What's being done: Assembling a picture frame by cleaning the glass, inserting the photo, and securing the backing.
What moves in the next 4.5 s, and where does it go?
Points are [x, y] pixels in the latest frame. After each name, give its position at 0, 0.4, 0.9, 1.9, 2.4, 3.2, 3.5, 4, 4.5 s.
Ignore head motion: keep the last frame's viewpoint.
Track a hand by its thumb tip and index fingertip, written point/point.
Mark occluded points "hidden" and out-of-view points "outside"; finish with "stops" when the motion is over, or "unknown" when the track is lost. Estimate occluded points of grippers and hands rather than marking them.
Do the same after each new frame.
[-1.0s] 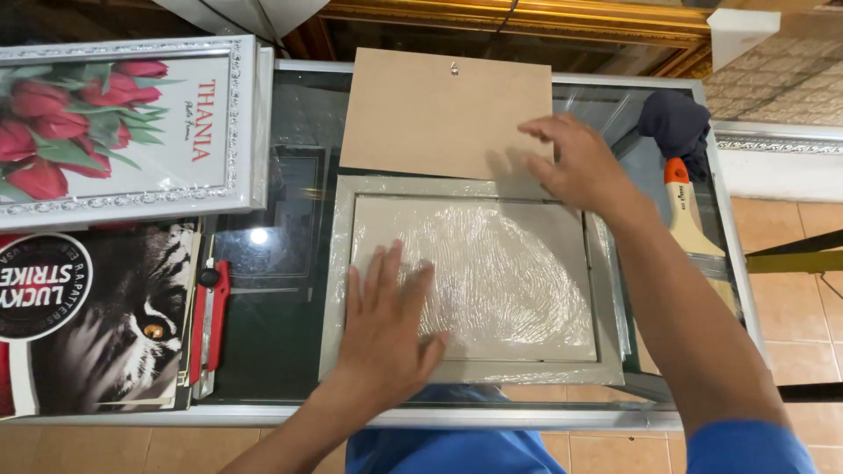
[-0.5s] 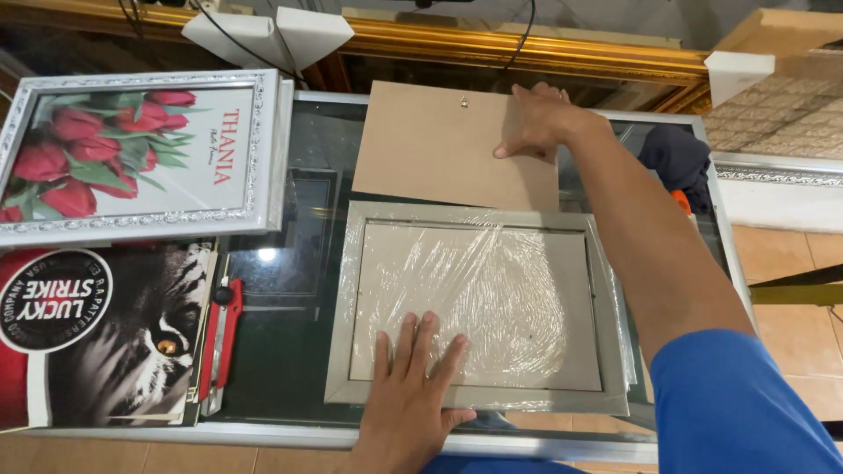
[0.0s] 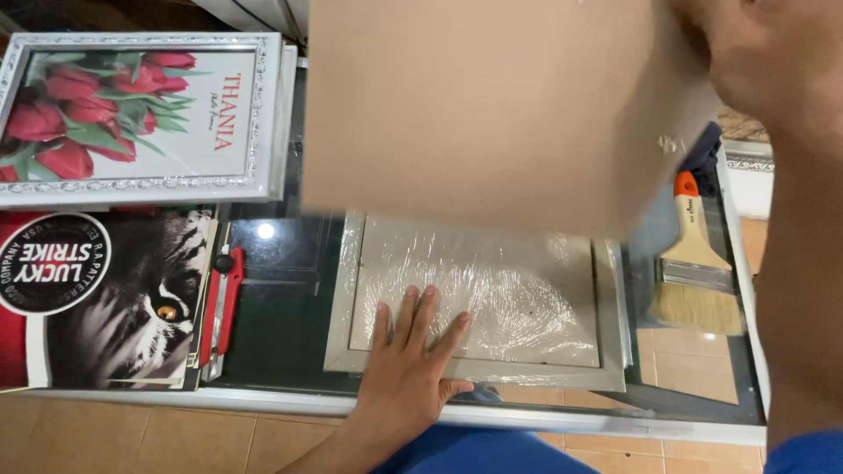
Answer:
brown backing board with metal hangers: [475, 212] [487, 311] [473, 309] [462, 271] [466, 273] [471, 266] stops
left hand: [472, 383]/[459, 326] [472, 406]/[449, 365] [469, 389]/[447, 345] [377, 353]/[348, 304] [383, 342]/[362, 304] [400, 183]/[396, 177] [404, 187]/[403, 182] [352, 254]/[348, 257] [351, 247]/[346, 253]

